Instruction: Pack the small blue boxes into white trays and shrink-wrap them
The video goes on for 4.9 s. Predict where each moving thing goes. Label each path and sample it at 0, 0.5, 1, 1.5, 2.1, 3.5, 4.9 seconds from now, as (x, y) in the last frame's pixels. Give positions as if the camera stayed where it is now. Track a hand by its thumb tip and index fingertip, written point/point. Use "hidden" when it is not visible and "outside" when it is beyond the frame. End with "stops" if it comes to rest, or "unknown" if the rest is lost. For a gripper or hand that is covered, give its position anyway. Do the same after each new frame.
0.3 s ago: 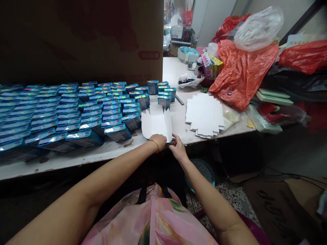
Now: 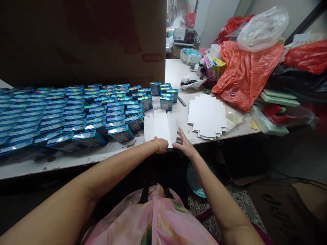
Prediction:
white and teal cardboard tray: (160, 128) (162, 132) (163, 152) (160, 154) (159, 155) (164, 156) (164, 157)
left hand: (169, 151)/(165, 150) (157, 123)/(155, 117) (153, 131)/(152, 126) (152, 133)/(151, 130) (151, 134)/(149, 134) (161, 136)/(163, 135) (161, 135)/(161, 135)
right hand: (175, 142)/(181, 127) (173, 121)/(174, 120) (176, 139)/(172, 129) (172, 133)/(169, 132) (171, 132)/(164, 130) (175, 133)/(173, 133) (168, 136)/(171, 125)

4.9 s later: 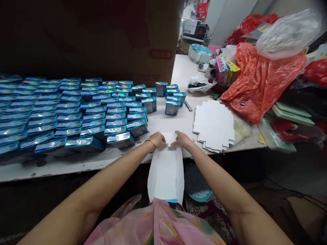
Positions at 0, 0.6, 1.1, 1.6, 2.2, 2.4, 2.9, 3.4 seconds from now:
white and teal cardboard tray: (167, 169) (167, 173) (163, 172) (168, 141) (167, 141) (171, 149) (179, 144) (173, 145)
left hand: (166, 144)/(164, 143) (164, 148)/(163, 144) (163, 147)/(161, 139) (168, 157)/(169, 148) (166, 156)/(161, 157) (168, 163)/(174, 156) (177, 149)/(175, 144) (169, 153)/(164, 152)
right hand: (172, 145)/(175, 133) (169, 141)/(173, 145) (168, 145)/(165, 141) (187, 142)/(189, 139) (178, 151)/(176, 151) (181, 139)/(179, 143) (179, 156)/(178, 150) (177, 153)/(180, 151)

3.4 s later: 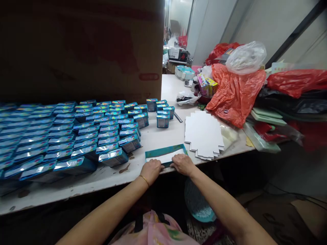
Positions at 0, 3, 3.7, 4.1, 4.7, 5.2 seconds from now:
white and teal cardboard tray: (167, 157) (157, 158) stops
three small blue boxes: (164, 118) (170, 137) (166, 138) (165, 138) (160, 139) (158, 137)
left hand: (163, 165)/(158, 166) (162, 126)/(167, 126) (160, 145)/(163, 135) (159, 150)/(155, 132) (149, 156)/(151, 155) (149, 156)/(147, 147)
right hand: (171, 165)/(174, 162) (181, 136)/(178, 132) (173, 134)/(171, 124) (170, 132)/(169, 124) (158, 151)/(150, 139) (159, 112)/(157, 98)

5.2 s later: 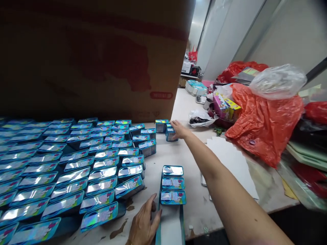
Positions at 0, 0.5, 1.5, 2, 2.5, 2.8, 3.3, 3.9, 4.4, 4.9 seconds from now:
white and teal cardboard tray: (171, 214) (172, 219) (162, 212) (173, 223) (173, 223) (173, 223) (165, 227) (174, 233) (177, 215) (169, 205)
three small blue boxes: (173, 184) (173, 184) (173, 184) (173, 184) (173, 184) (173, 184) (173, 184) (177, 183) (170, 179) (159, 178)
two small blue boxes: (171, 133) (207, 213) (174, 226) (174, 226) (174, 226) (174, 226) (174, 226) (177, 225) (170, 211) (164, 207)
single small blue box: (161, 126) (161, 126) (160, 126) (182, 153) outside outside outside outside (167, 236) (166, 230)
left hand: (157, 211)/(156, 194) (163, 231)/(159, 205) (159, 242)/(159, 212) outside/(146, 216) unknown
right hand: (172, 138)/(170, 120) (211, 240)/(212, 184) (160, 128)/(157, 117) (188, 159)/(186, 144) outside outside outside outside/(192, 243) (261, 180)/(271, 178) (268, 169)/(266, 170)

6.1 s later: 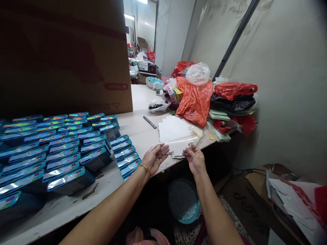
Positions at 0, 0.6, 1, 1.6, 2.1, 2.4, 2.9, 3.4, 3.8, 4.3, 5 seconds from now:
white and teal cardboard tray: (128, 163) (128, 163) (128, 163) (128, 163) (128, 163) (128, 163) (128, 163) (135, 168) (134, 180) stops
three small blue boxes: (122, 146) (122, 146) (122, 146) (122, 146) (122, 146) (122, 146) (122, 146) (135, 150) (139, 154) stops
two small blue boxes: (129, 163) (129, 163) (129, 163) (129, 163) (129, 163) (129, 163) (129, 163) (135, 173) (133, 184) stops
single small blue box: (134, 175) (134, 175) (134, 175) (134, 175) (134, 175) (134, 175) (134, 175) (135, 188) (131, 204) stops
clear shrink-wrap bag: (177, 145) (161, 140) (151, 135) (118, 124) (133, 134) (138, 115) (137, 125) (136, 134) (137, 140) (138, 137) (141, 134)
left hand: (160, 143)/(165, 144) (148, 135)/(147, 141) (148, 131)/(142, 138) (102, 138)/(97, 131) (124, 148)/(125, 143) (120, 118)/(114, 110) (125, 135)/(124, 135) (126, 147)/(127, 146) (128, 153)/(129, 150) (131, 142)/(129, 145) (126, 156)/(126, 154)
right hand: (188, 149)/(190, 144) (177, 133)/(178, 139) (159, 131)/(158, 130) (137, 124)/(138, 124) (147, 144)/(144, 144) (154, 115)/(154, 113) (147, 131)/(148, 132) (148, 142)/(144, 145) (149, 146)/(148, 144) unknown

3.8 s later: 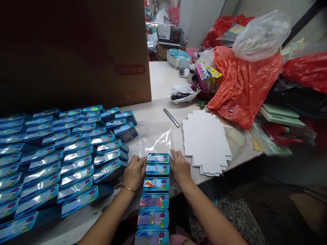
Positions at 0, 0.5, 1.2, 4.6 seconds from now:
clear shrink-wrap bag: (156, 142) (157, 139) (162, 135) (135, 151)
left hand: (146, 163)/(148, 158) (149, 153)/(148, 156) (144, 169)/(144, 166) unknown

